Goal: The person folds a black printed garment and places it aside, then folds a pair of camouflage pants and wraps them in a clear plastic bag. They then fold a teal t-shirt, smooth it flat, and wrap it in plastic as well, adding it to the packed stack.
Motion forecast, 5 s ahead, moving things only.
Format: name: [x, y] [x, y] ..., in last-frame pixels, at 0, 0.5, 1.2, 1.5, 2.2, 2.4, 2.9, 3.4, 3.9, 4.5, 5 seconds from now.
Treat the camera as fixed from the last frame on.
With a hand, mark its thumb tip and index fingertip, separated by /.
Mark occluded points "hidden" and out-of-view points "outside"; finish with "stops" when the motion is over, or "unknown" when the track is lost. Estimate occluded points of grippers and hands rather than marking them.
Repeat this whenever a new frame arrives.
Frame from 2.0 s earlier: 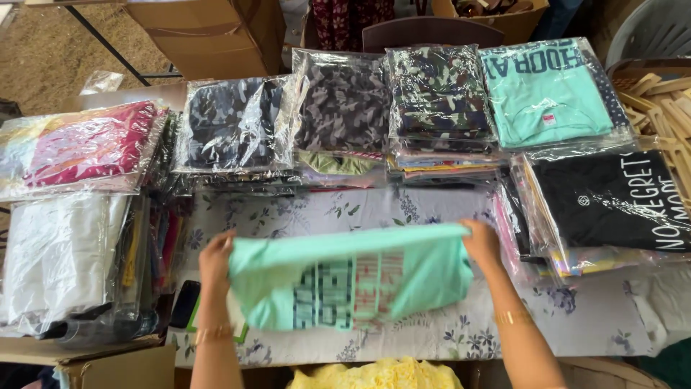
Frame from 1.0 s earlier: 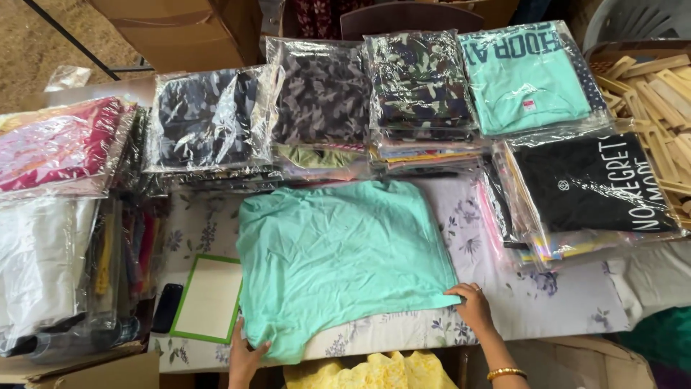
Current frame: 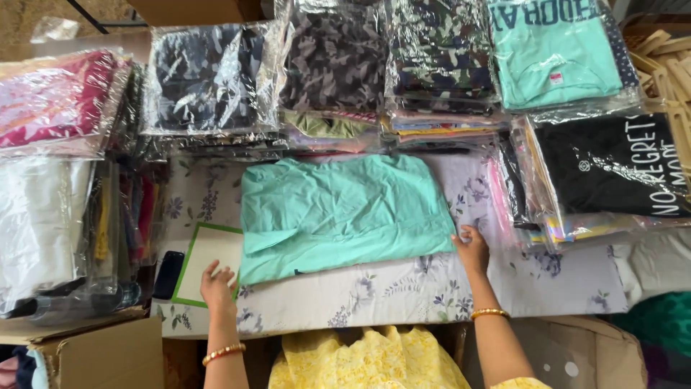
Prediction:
teal printed t-shirt: [343, 216] [342, 202] [338, 237] [349, 232] [351, 234] [352, 231] [360, 231] [350, 227] [342, 244] [355, 248] [348, 217]
left hand: [229, 271]/[221, 263] [252, 261]/[231, 259] [249, 299]/[229, 284] [334, 286]/[324, 262] [260, 290]/[230, 284] [261, 290]/[234, 278] [265, 197]/[256, 188] [263, 170]/[255, 167] [238, 248]/[246, 243] [249, 217]/[247, 209] [258, 223]/[248, 206]
right hand: [452, 236]/[462, 227] [443, 227]/[451, 229] [444, 259]/[454, 243] [368, 288]/[365, 261] [454, 256]/[468, 240] [461, 261]/[471, 244] [434, 180]/[430, 165] [433, 179]/[425, 171] [457, 227]/[452, 219] [459, 196]/[458, 194] [437, 200]/[436, 186]

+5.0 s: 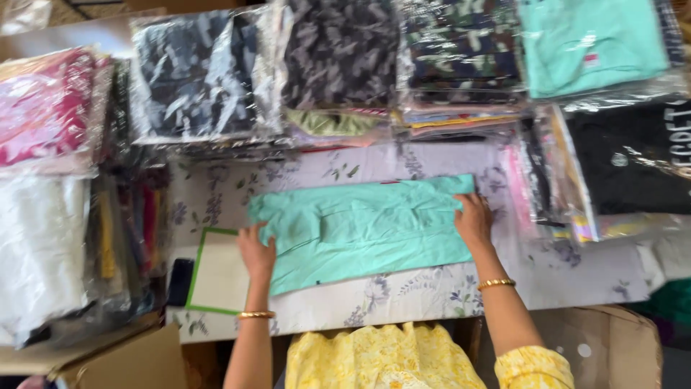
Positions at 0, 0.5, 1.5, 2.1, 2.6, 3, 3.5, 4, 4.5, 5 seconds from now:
teal printed t-shirt: [365, 230] [369, 233] [365, 236] [363, 238] [367, 241] [365, 244] [355, 249] [351, 246] [338, 245] [335, 248]
left hand: [272, 238]/[261, 222] [276, 248]/[262, 239] [269, 271]/[271, 255] [307, 259]/[306, 254] [316, 239]/[311, 221] [286, 237]/[267, 216] [284, 244]/[264, 222] [382, 260]/[375, 237] [385, 257]/[384, 243] [371, 261]/[379, 252]
right hand: [457, 210]/[456, 196] [460, 213]/[456, 205] [465, 213]/[463, 207] [461, 209]/[461, 205] [435, 214]/[435, 198] [436, 210]/[445, 186] [454, 215]/[476, 197] [452, 218]/[464, 215] [408, 233]/[416, 223] [396, 237]/[407, 221]

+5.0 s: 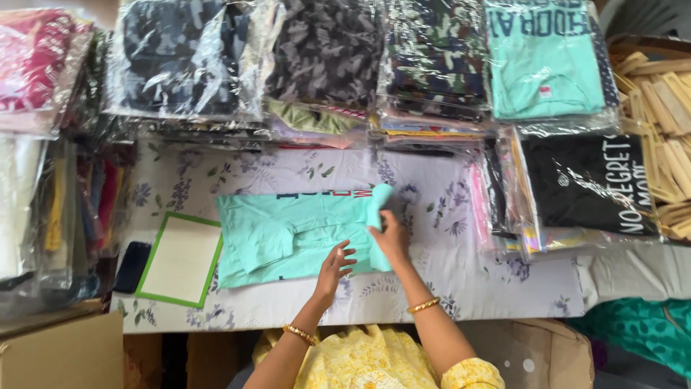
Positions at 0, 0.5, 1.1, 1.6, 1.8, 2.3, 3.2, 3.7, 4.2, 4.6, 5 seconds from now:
teal printed t-shirt: [304, 236] [291, 238] [261, 238] [262, 234] [257, 234] [295, 224] [326, 230] [327, 231] [329, 233] [331, 232] [328, 237]
left hand: [340, 249]/[348, 242] [340, 268]/[328, 251] [268, 271]/[263, 267] [229, 272]/[221, 270] [235, 269]/[221, 260] [245, 240]/[252, 225] [309, 297]/[318, 291] [306, 302]/[317, 292] [298, 281]/[296, 274] [302, 277]/[294, 280] [299, 280]/[291, 278]
right hand: [367, 229]/[378, 215] [327, 207]/[315, 200] [244, 196]/[241, 192] [224, 196]/[221, 194] [225, 195]/[220, 190] [354, 202]/[351, 191] [370, 256]/[366, 253] [326, 239]/[311, 234] [386, 258]/[385, 250] [377, 250]/[383, 252] [371, 257]/[375, 264]

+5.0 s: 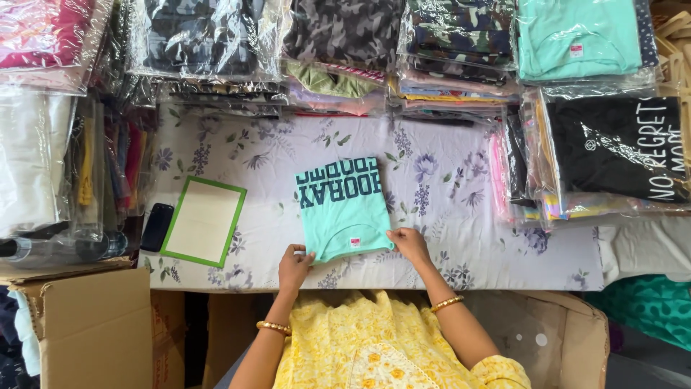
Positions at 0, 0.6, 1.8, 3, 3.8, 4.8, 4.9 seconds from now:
teal printed t-shirt: [343, 210] [345, 210] [343, 211] [343, 205] [373, 190] [352, 202] [352, 202]
left hand: [314, 251]/[306, 249] [307, 214]/[299, 205] [305, 228]/[294, 213] [317, 250]/[306, 252] [321, 189]/[323, 169] [355, 203]/[356, 179] [348, 196]/[346, 172]
right hand: [386, 231]/[390, 239] [384, 201]/[388, 197] [383, 218]/[387, 203] [382, 237]/[391, 238] [429, 182]/[428, 169] [358, 205]/[359, 183] [360, 197]/[366, 170]

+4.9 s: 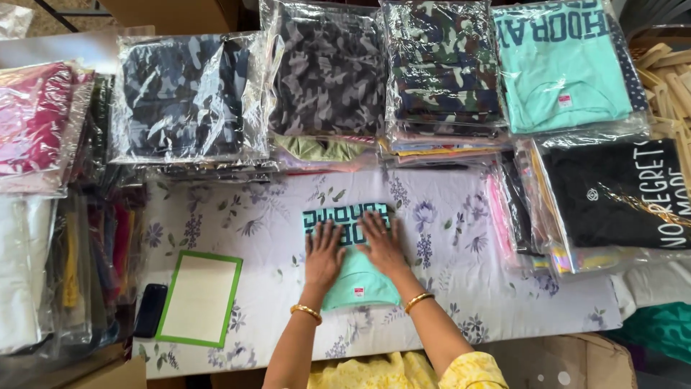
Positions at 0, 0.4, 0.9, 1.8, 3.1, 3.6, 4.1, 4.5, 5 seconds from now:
left hand: [344, 249]/[339, 225] [338, 238]/[332, 216] [334, 238]/[326, 214] [310, 297]/[303, 293] [313, 291]/[308, 275] [355, 304]/[349, 273] [332, 336]/[322, 305] [350, 337]/[342, 303] [349, 343]/[344, 308]
right hand: [356, 247]/[360, 220] [351, 241]/[353, 216] [351, 235]/[356, 210] [398, 293]/[401, 280] [385, 286]/[393, 268] [363, 310]/[364, 276] [514, 348]/[534, 350] [464, 361]/[499, 357] [469, 361]/[476, 356]

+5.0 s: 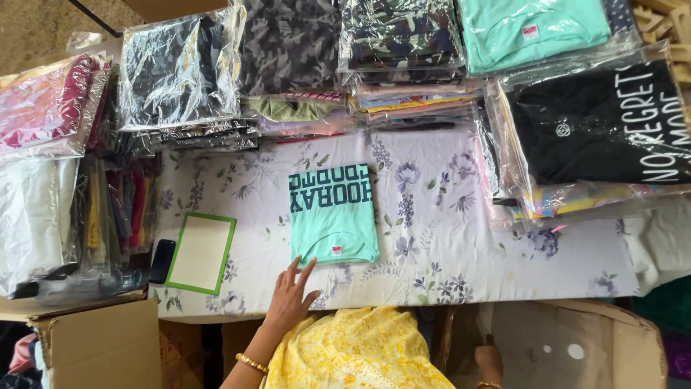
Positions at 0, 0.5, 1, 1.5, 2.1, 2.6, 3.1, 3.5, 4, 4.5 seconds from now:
teal printed t-shirt: [334, 214] [334, 214] [334, 214] [334, 214] [348, 234] [342, 232] [350, 237] [366, 239] [387, 237] [397, 236]
clear plastic bag: [543, 352] [533, 351] [405, 290] [292, 212] [268, 224] [261, 231] [275, 233] [275, 233] [265, 232] [249, 237]
left hand: [318, 293]/[313, 259] [329, 294]/[326, 260] [314, 266]/[320, 253] [260, 244]/[274, 235] [253, 249]/[235, 235] [310, 277]/[300, 257] [346, 276]/[331, 253] [327, 264]/[332, 246] [286, 265]/[282, 241] [266, 276]/[270, 245]
right hand: [477, 343]/[488, 340] [497, 340]/[498, 348] [403, 255]/[399, 236] [305, 250]/[309, 225] [372, 237]/[392, 219] [368, 239]/[374, 231] [371, 249]/[373, 227] [374, 264]/[376, 236] [396, 261]/[398, 232] [406, 260]/[410, 230]

